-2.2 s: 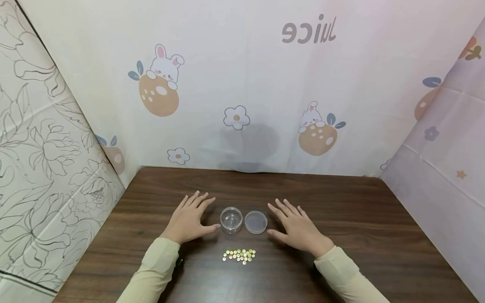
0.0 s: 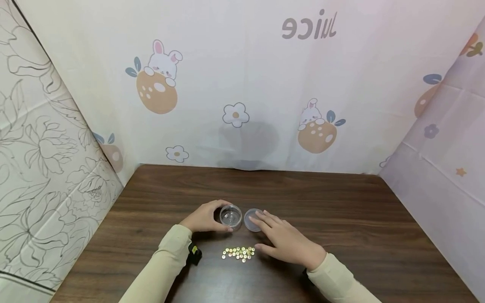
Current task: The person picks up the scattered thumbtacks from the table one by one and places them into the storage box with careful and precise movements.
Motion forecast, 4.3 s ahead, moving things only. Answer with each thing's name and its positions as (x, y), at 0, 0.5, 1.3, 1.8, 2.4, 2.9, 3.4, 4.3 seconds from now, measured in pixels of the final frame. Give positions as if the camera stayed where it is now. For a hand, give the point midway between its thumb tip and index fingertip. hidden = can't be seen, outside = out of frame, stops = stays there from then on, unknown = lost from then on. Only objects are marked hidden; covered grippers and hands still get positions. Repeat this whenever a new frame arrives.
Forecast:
green thumbtack: (253, 248) (253, 248) (253, 248) (252, 248) (252, 245) (244, 225) (239, 219) (237, 216)
right hand: (260, 233) (259, 237) (263, 250) (263, 249) (262, 245) (253, 228) (248, 220) (245, 218)

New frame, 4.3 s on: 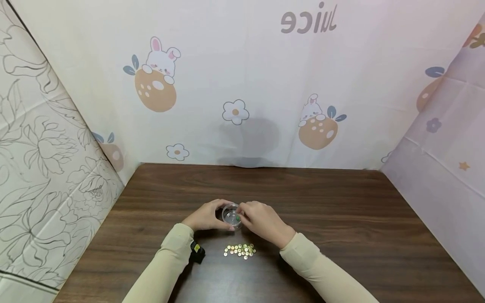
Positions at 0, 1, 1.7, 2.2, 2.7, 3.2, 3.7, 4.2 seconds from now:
gold thumbtack: (252, 246) (252, 246) (251, 245) (251, 244) (251, 243) (249, 236) (245, 222) (240, 215)
right hand: (247, 215) (261, 235) (259, 248) (260, 247) (260, 244) (257, 237) (253, 224) (248, 217)

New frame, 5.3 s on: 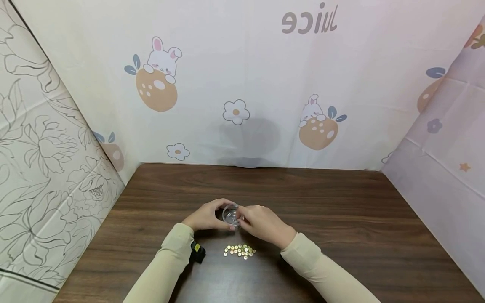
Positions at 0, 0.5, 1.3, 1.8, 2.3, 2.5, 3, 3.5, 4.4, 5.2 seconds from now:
gold thumbtack: (255, 251) (255, 251) (255, 251) (254, 250) (254, 249) (254, 249) (253, 245) (248, 235) (240, 219) (235, 217)
right hand: (247, 220) (251, 227) (264, 249) (263, 254) (264, 252) (264, 251) (263, 247) (256, 236) (246, 220) (239, 220)

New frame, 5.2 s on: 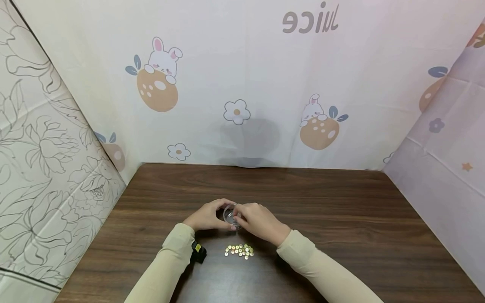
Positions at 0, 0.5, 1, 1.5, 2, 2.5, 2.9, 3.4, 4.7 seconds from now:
gold thumbtack: (251, 250) (251, 250) (251, 250) (251, 250) (252, 249) (252, 248) (252, 249) (252, 247) (241, 223)
right hand: (241, 220) (245, 222) (253, 231) (259, 245) (260, 251) (261, 250) (261, 250) (262, 248) (249, 226)

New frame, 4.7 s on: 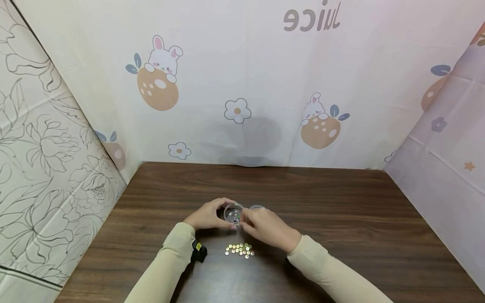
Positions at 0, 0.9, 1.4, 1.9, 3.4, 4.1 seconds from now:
gold thumbtack: (242, 222) (238, 213) (240, 214) hidden hidden hidden
right hand: (250, 225) (246, 215) (248, 216) (252, 226) (261, 254) (262, 252)

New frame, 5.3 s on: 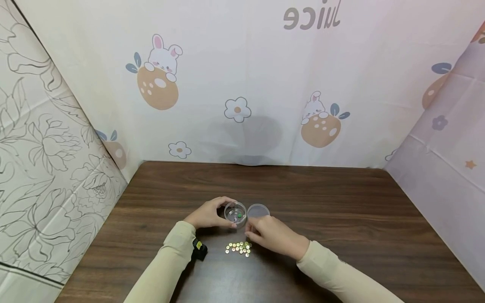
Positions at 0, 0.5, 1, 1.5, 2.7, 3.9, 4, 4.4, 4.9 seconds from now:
gold thumbtack: (247, 233) (244, 220) (241, 215) (240, 214) hidden hidden hidden hidden hidden
right hand: (255, 237) (250, 221) (250, 216) (246, 215) (251, 225) (258, 246) stops

